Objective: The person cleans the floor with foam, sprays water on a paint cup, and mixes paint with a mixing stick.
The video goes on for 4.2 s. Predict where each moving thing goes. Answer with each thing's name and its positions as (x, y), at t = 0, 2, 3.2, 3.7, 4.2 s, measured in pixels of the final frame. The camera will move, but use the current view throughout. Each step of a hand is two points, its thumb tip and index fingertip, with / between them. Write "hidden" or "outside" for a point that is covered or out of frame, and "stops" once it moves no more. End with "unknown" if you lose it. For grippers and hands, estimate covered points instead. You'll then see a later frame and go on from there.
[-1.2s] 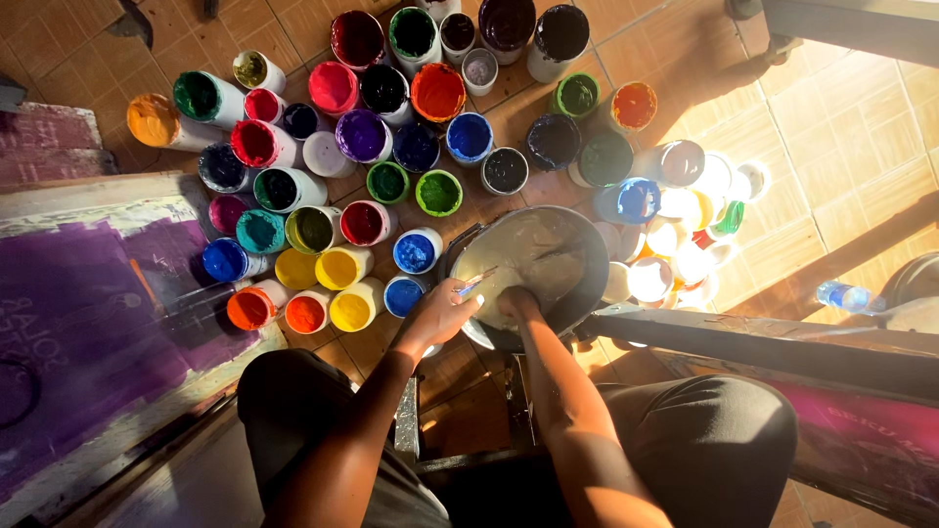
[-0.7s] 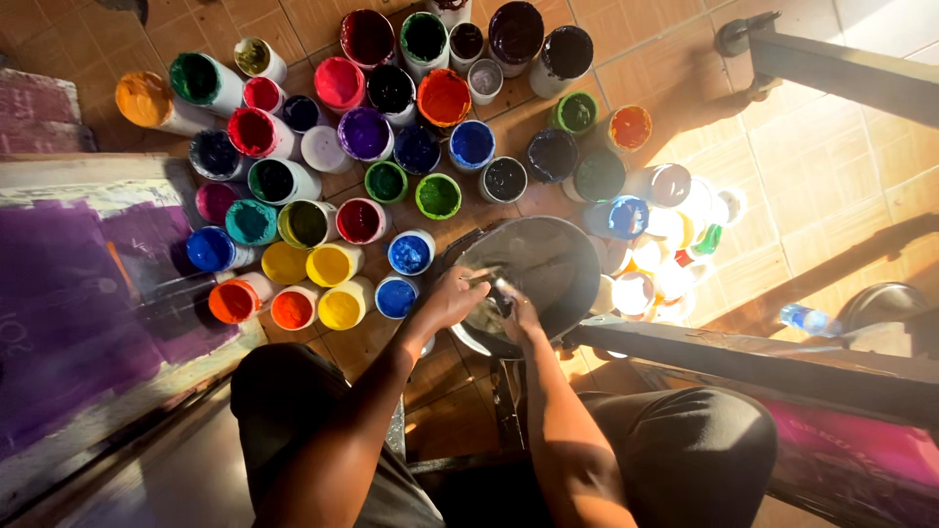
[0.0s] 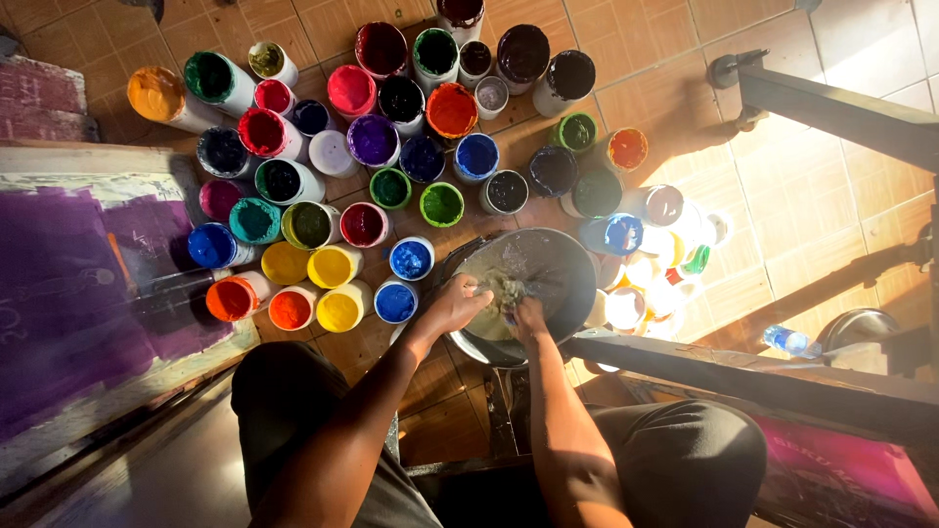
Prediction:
thin mixing stick: (483, 287) hidden (450, 298) (450, 298) hidden
left hand: (493, 294)/(475, 281) (480, 273)/(464, 267) (369, 315)/(350, 286) (272, 296)/(262, 256) (252, 324)/(247, 294)
right hand: (511, 299)/(508, 297) (509, 274)/(510, 273) (517, 270)/(509, 277) (502, 294)/(515, 294) (550, 265)/(556, 262)

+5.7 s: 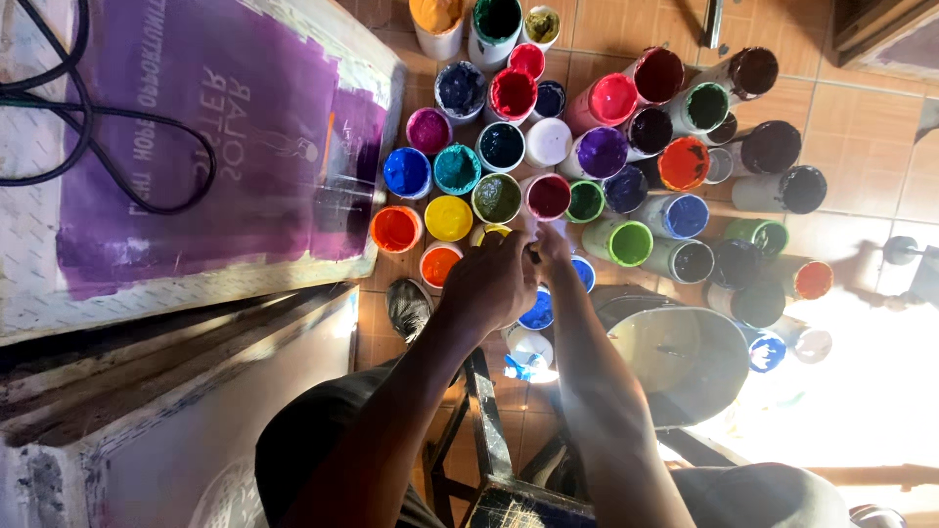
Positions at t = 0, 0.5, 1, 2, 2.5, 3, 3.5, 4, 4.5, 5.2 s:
paint-stained foam sponge: hidden hidden hidden hidden hidden hidden (522, 266) (518, 256) (611, 271) hidden
left hand: (535, 279)/(527, 243) (536, 274)/(523, 238) (538, 268)/(522, 234) (538, 267)/(521, 231) (538, 273)/(522, 235) (540, 276)/(523, 236) (547, 272)/(528, 236) (555, 271)/(537, 237) (593, 262)/(574, 224) (616, 278)/(596, 237)
right hand: (544, 228)/(539, 222) (535, 227)/(537, 222) (513, 220)/(529, 223) (521, 265)/(518, 245) (528, 251)/(527, 236) (535, 231)/(538, 232) (521, 240)/(524, 239) (530, 233)/(529, 243) (613, 280)/(623, 260) (611, 373)/(603, 375)

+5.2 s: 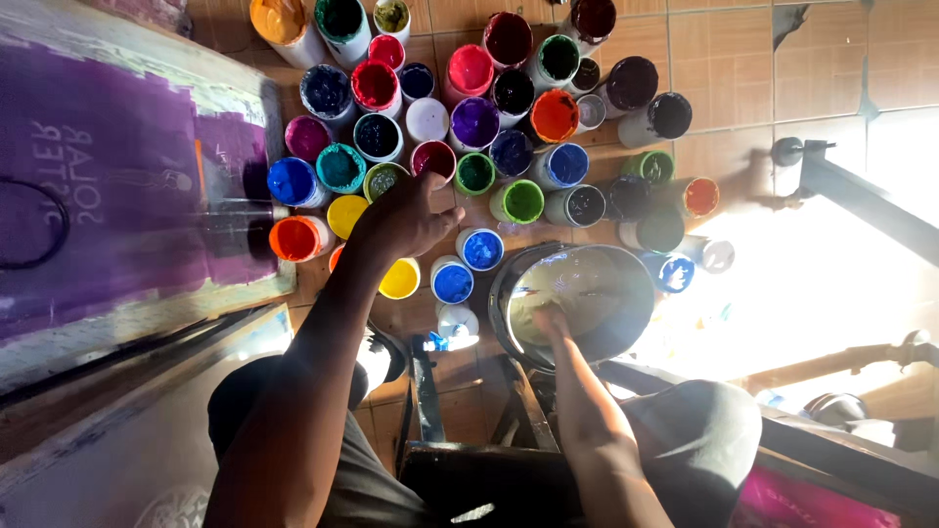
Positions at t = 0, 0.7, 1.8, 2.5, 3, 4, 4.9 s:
left hand: (458, 211)/(443, 180) (464, 216)/(447, 185) (471, 214)/(453, 183) (473, 214)/(455, 180) (473, 214)/(457, 180) (470, 221)/(452, 188) (516, 325)/(524, 298)
right hand: (559, 326)/(554, 330) (547, 328)/(548, 308) (547, 318)/(545, 327) (531, 321)/(534, 326) (534, 316)/(541, 330) (527, 327)/(528, 331) (547, 287)/(530, 300)

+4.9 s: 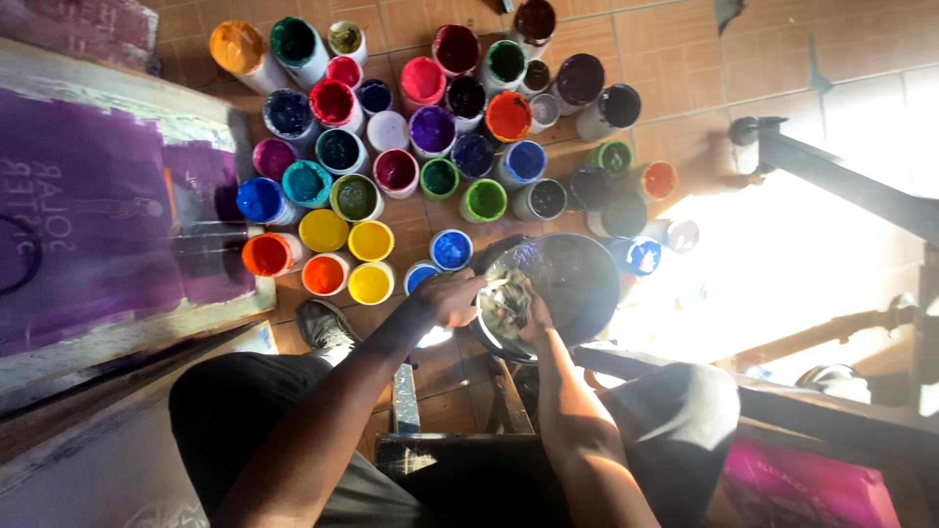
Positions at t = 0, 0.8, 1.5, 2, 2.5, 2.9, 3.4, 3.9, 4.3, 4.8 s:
paint-stained foam sponge: (511, 299) (524, 309) (528, 304) (532, 299) (535, 302) (500, 301) (506, 304) (513, 308) (518, 311) (525, 301)
left hand: (479, 310)/(487, 285) (471, 343)/(464, 318) (481, 316)/(470, 295) (487, 311)/(476, 290) (488, 314)/(477, 293) stops
right hand: (519, 278)/(506, 294) (528, 290)/(519, 297) (500, 312)/(503, 310) (538, 278)/(526, 282) (547, 266)/(539, 284) (500, 301)/(502, 291) (484, 308)/(485, 316) (494, 320)/(494, 329) (511, 299)/(513, 293) (531, 285)/(528, 283)

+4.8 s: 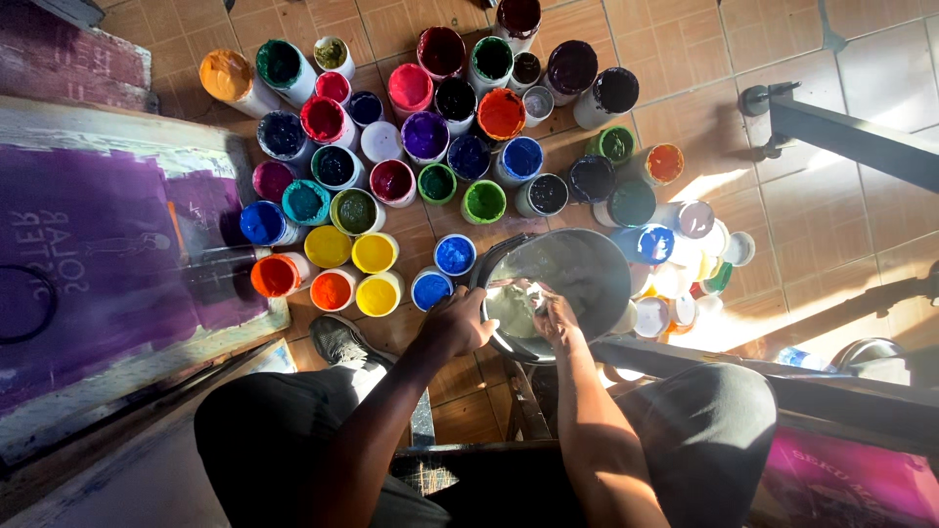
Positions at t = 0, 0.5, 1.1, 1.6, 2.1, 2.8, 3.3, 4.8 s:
left hand: (494, 321)/(485, 300) (497, 322)/(486, 306) (492, 328)/(486, 314) (491, 328)/(486, 310) (491, 324)/(483, 306) (487, 332)/(479, 311) (495, 377)/(484, 356) (484, 420)/(474, 400)
right hand: (540, 283)/(537, 281) (537, 266)/(529, 288) (507, 311)/(511, 313) (517, 307)/(516, 321) (527, 291)/(520, 302) (542, 280)/(531, 300) (517, 298)/(526, 308) (503, 320)/(505, 313)

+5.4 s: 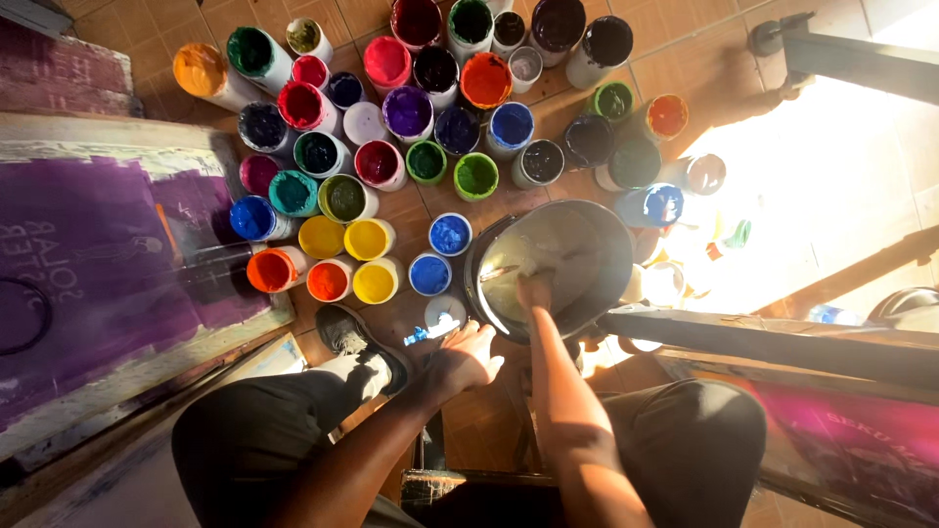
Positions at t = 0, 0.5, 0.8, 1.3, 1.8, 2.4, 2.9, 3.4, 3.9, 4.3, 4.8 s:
paint-stained foam sponge: hidden (534, 276) (532, 288) (539, 283) (527, 275) (520, 262) (520, 262) hidden hidden hidden hidden
left hand: (498, 362)/(489, 342) (505, 350)/(495, 329) (509, 349)/(499, 331) (508, 353)/(498, 335) (505, 351)/(495, 331) (471, 301)/(458, 280) (431, 278)/(412, 262) (429, 276)/(415, 264) (425, 286)/(412, 286) (412, 302)/(416, 306) (433, 285)/(423, 267)
right hand: (520, 271)/(526, 274) (539, 267)/(535, 265) (556, 261)/(538, 270) (564, 252)/(549, 270) (546, 259)/(538, 271) (551, 269)/(555, 272) (555, 254)/(564, 266) (556, 250)/(553, 251) (545, 306)/(531, 276) (470, 334)/(454, 308) (459, 369)/(466, 359)

